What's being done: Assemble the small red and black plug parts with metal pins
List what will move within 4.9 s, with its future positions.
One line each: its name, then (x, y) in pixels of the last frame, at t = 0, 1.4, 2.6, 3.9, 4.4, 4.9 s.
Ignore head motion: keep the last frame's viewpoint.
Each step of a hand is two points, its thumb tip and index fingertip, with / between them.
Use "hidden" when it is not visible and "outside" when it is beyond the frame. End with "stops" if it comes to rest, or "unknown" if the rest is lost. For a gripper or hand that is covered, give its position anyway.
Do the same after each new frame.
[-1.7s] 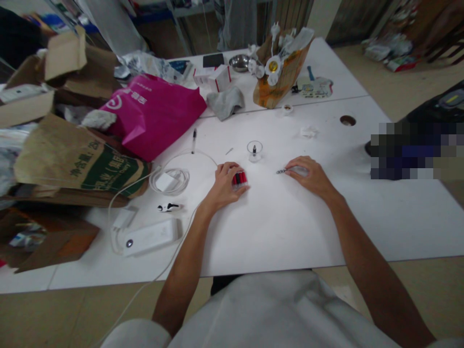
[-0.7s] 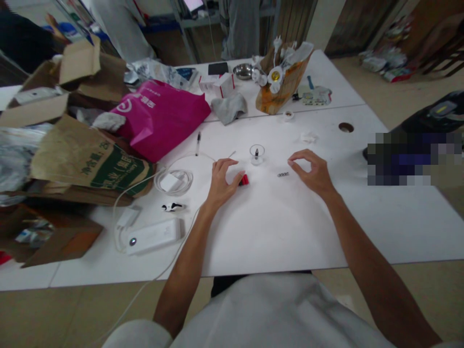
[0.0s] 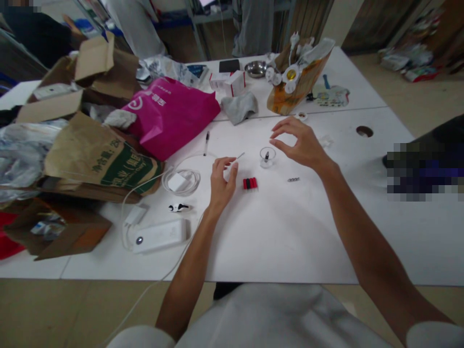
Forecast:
black plug sleeve: (267, 157) (267, 158) (278, 143) (269, 179) (268, 182) (265, 182)
metal plug pin: (268, 151) (268, 152) (283, 137) (278, 178) (276, 183) (274, 184)
left hand: (237, 164)/(237, 161) (237, 164)/(237, 162) (239, 165)/(238, 162) (265, 184)/(264, 180) (263, 182)/(263, 181) (260, 180)/(260, 184)
right hand: (270, 142)/(272, 141) (266, 154)/(268, 153) (279, 139)/(282, 137) (279, 178)/(281, 178) (276, 181)/(277, 182) (273, 184)/(275, 184)

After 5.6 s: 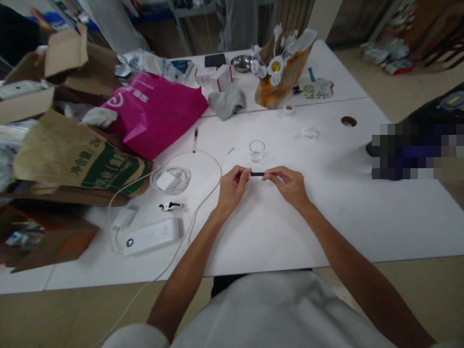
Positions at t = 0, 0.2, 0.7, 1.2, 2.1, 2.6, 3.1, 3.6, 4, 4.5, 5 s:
black plug sleeve: (257, 174) (262, 172) (262, 172) (262, 174) (263, 175) (262, 176) (262, 177) (264, 177) (264, 177) (267, 180) (266, 180)
metal plug pin: (265, 174) (269, 171) (270, 171) (271, 173) (271, 173) (269, 175) (267, 175) (271, 174) (271, 175) (274, 178) (274, 178)
left hand: (251, 169)/(251, 175) (257, 172)/(254, 174) (260, 177)/(258, 173) (263, 179)/(260, 173) (261, 179)/(262, 173) (261, 181)/(262, 175) (260, 181)/(262, 177) (261, 182)/(264, 176) (262, 182)/(263, 175) (266, 186)/(267, 179) (265, 185)/(265, 178)
right hand: (264, 177)/(265, 176) (265, 175)/(266, 171) (267, 175)/(270, 169) (267, 178)/(271, 173) (269, 177)/(268, 173) (267, 178)/(266, 175) (266, 179)/(266, 173) (267, 177)/(270, 171) (268, 179)/(271, 172) (272, 183)/(272, 176) (272, 183)/(273, 178)

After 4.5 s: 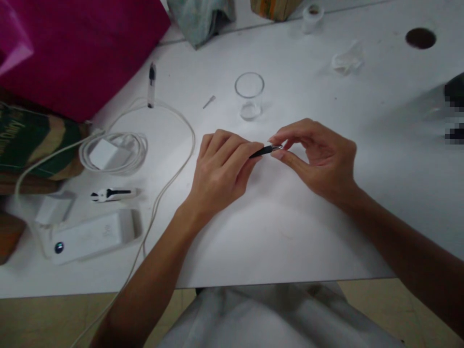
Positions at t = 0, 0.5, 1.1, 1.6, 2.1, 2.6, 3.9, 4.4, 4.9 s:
black plug sleeve: (263, 151) (262, 150) (264, 150) (258, 144) (228, 121) (206, 110) (232, 127) (241, 143) (240, 144)
metal plug pin: (278, 147) (277, 146) (279, 146) (286, 139) (322, 106) (333, 98) (321, 108) (311, 128) (306, 132)
left hand: (262, 161)/(263, 149) (259, 159)/(260, 147) (260, 160)/(265, 147) (254, 155)/(259, 142) (234, 131)/(231, 121) (214, 123)/(205, 91) (251, 146)/(237, 110) (257, 160)/(243, 132) (254, 160)/(242, 134)
right hand: (272, 157)/(274, 142) (274, 155)/(275, 147) (277, 155)/(275, 147) (281, 148)/(285, 138) (317, 113)/(330, 102) (331, 103)/(337, 96) (317, 115)/(319, 107) (307, 136)/(311, 129) (303, 137)/(306, 134)

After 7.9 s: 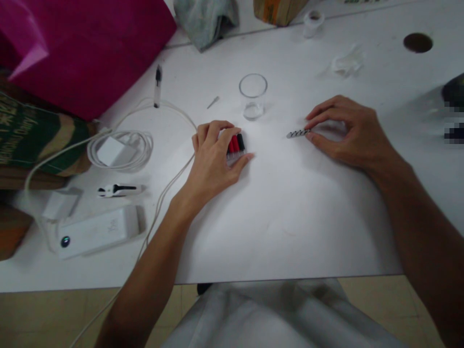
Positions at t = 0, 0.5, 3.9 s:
left hand: (257, 157)/(243, 133) (255, 157)/(242, 133) (106, 37)/(117, 70)
right hand: (307, 138)/(306, 133) (307, 138)/(305, 132) (346, 55)/(371, 97)

